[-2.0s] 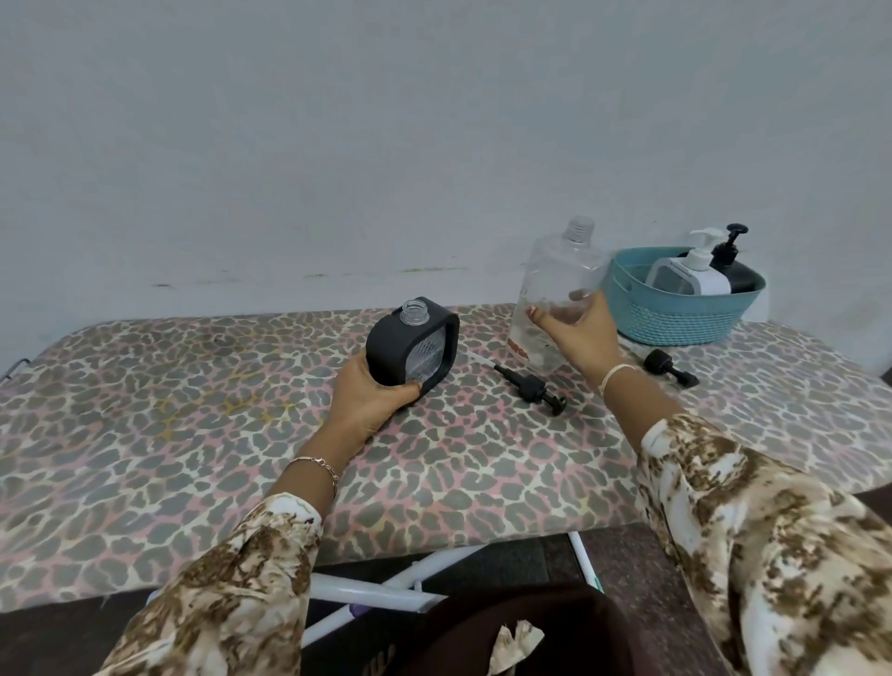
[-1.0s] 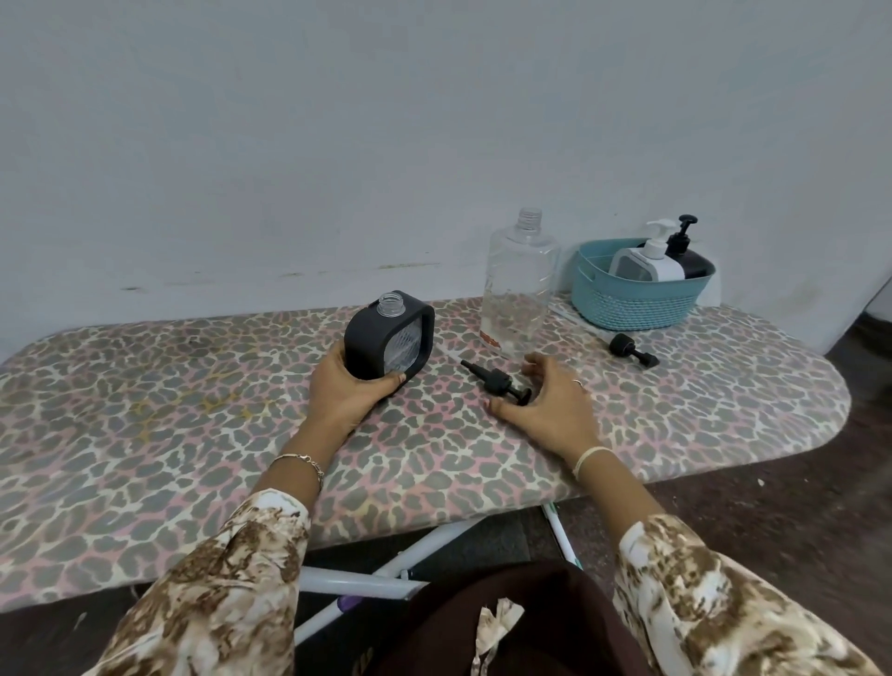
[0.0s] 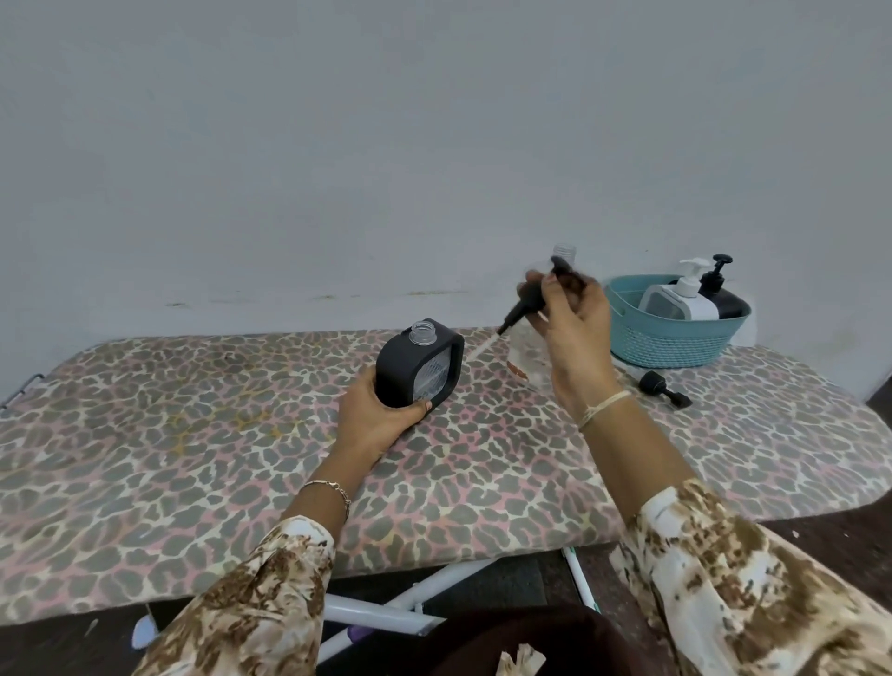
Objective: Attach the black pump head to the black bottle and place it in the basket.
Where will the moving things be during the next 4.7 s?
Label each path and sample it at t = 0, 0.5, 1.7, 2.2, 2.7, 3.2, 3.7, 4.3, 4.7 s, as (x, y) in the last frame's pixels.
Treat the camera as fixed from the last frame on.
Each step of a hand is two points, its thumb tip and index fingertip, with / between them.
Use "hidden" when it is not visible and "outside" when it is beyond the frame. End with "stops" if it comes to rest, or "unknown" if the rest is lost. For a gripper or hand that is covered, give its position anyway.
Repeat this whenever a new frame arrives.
black pump head with short tube: (534, 294) (441, 269) (422, 323) stops
right hand: (547, 278)/(551, 269) (451, 255)/(453, 245) (426, 321)/(423, 320) (413, 314)/(419, 320) (420, 319)/(413, 305) (409, 324)/(420, 303) (412, 319)/(427, 305) (408, 318)/(432, 312) (415, 323)/(427, 312)

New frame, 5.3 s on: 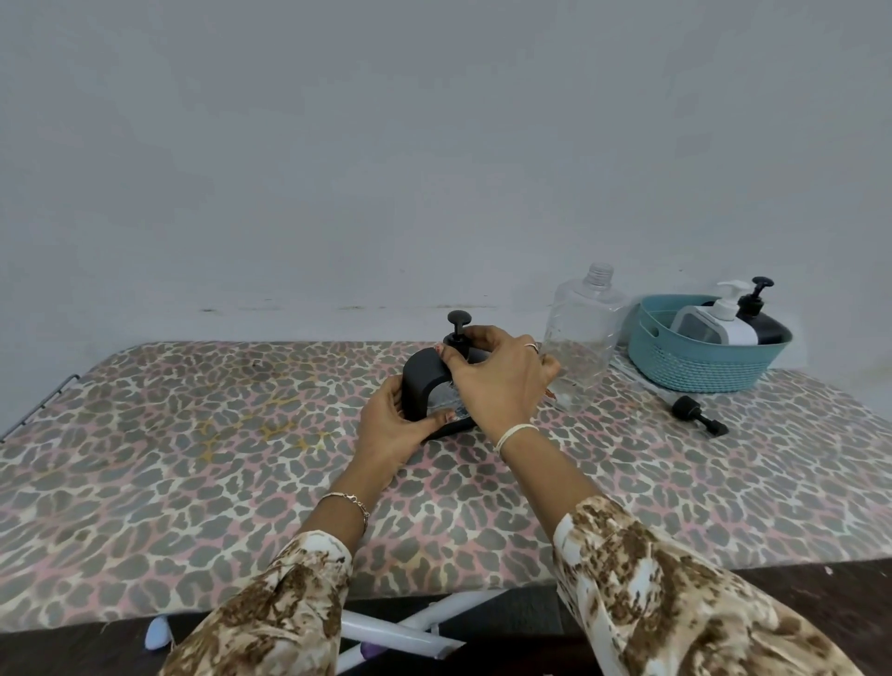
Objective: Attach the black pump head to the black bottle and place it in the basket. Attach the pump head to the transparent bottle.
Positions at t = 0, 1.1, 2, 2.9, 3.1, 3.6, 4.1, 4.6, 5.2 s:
black square bottle with clear window: (439, 390) (693, 351) (717, 286) (685, 313) (680, 315) stops
transparent plastic bottle: (584, 333) (584, 333) (606, 323) (600, 315) (598, 317) (597, 319) (596, 319) (586, 332) (555, 341)
black pump head with short tube: (457, 336) (696, 285) (744, 233) (697, 283) (689, 291) (688, 299) stops
black pump head with long tube: (689, 410) (689, 410) (689, 410) (689, 410) (689, 410) (689, 410) (692, 406) (699, 374) (796, 164)
left hand: (454, 416)/(424, 382) (688, 372)/(657, 333) (626, 349)/(561, 319) (621, 365)/(571, 314) (622, 366)/(566, 314) (617, 367)/(559, 315) (616, 368)/(559, 316) (610, 378)/(557, 328) (576, 393)/(529, 337)
right hand: (441, 338)/(461, 330) (712, 323)/(719, 296) (734, 252)/(760, 249) (683, 304)/(713, 301) (680, 312)/(709, 310) (686, 319)/(698, 327) (673, 391)/(717, 387) (687, 372)/(712, 372) (806, 158)/(803, 156)

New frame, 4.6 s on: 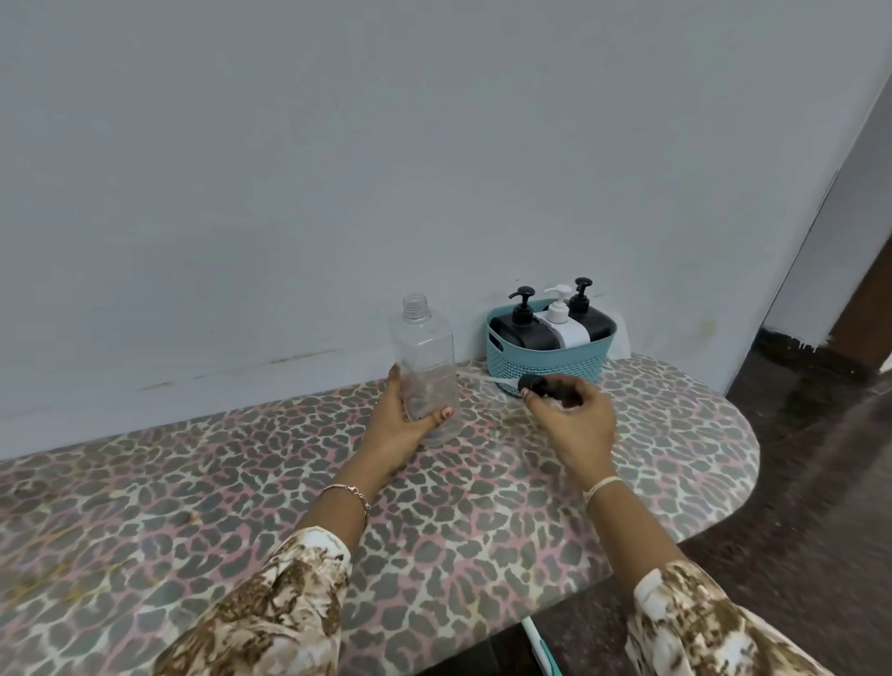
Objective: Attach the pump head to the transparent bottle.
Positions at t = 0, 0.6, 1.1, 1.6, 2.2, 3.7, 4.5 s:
transparent plastic bottle: (424, 365) (387, 384) (384, 389) (386, 385) (390, 386) (375, 352) (374, 338)
black pump head with long tube: (535, 386) (545, 185) (492, 134) (437, 153) (386, 281) (390, 329) (386, 339)
left hand: (454, 410)/(400, 364) (413, 439)/(367, 382) (411, 441)/(367, 382) (412, 439)/(368, 380) (417, 432)/(362, 379) (407, 347)/(376, 311) (408, 346)/(366, 303)
right hand: (521, 389)/(543, 384) (546, 179)/(547, 176) (491, 124)/(493, 127) (436, 147)/(434, 140) (381, 287)/(379, 278) (352, 313)/(380, 288) (360, 318)/(386, 294)

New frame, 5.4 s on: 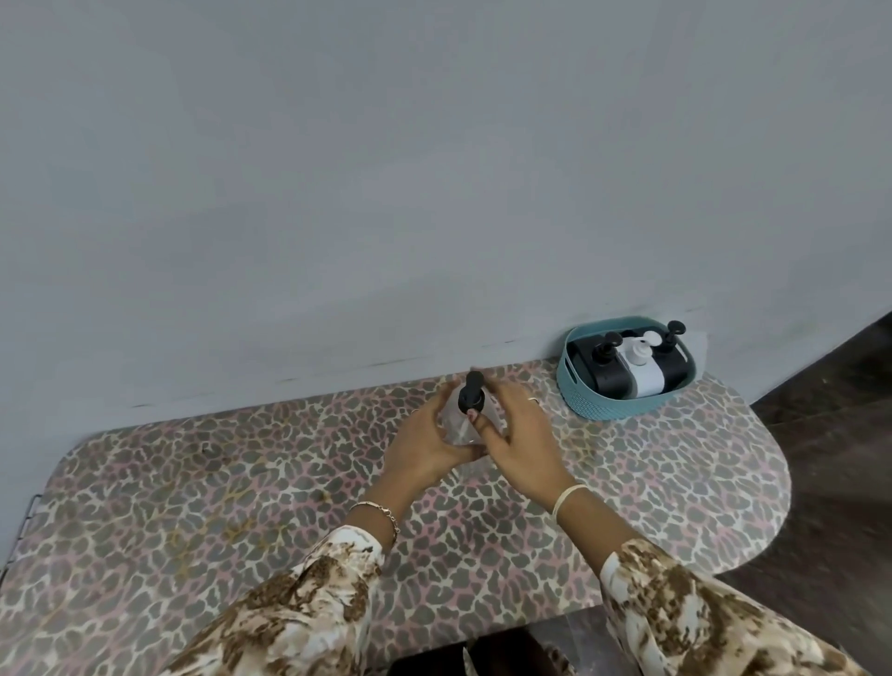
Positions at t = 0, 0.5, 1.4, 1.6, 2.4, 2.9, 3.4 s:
transparent plastic bottle: (464, 426) (465, 423) (468, 423) (465, 424) (467, 432) (528, 364) (546, 364)
black pump head with long tube: (472, 394) (474, 394) (476, 392) (474, 394) (474, 403) (551, 336) (562, 338)
left hand: (498, 451)/(455, 378) (497, 452)/(467, 385) (499, 450)/(456, 379) (492, 442)/(458, 378) (461, 463)/(448, 401) (526, 380)/(506, 336) (557, 369)/(530, 338)
right hand: (472, 413)/(471, 381) (475, 410)/(473, 395) (475, 409)/(473, 392) (468, 409)/(475, 396) (479, 451)/(466, 389) (515, 373)/(542, 332) (541, 374)/(573, 334)

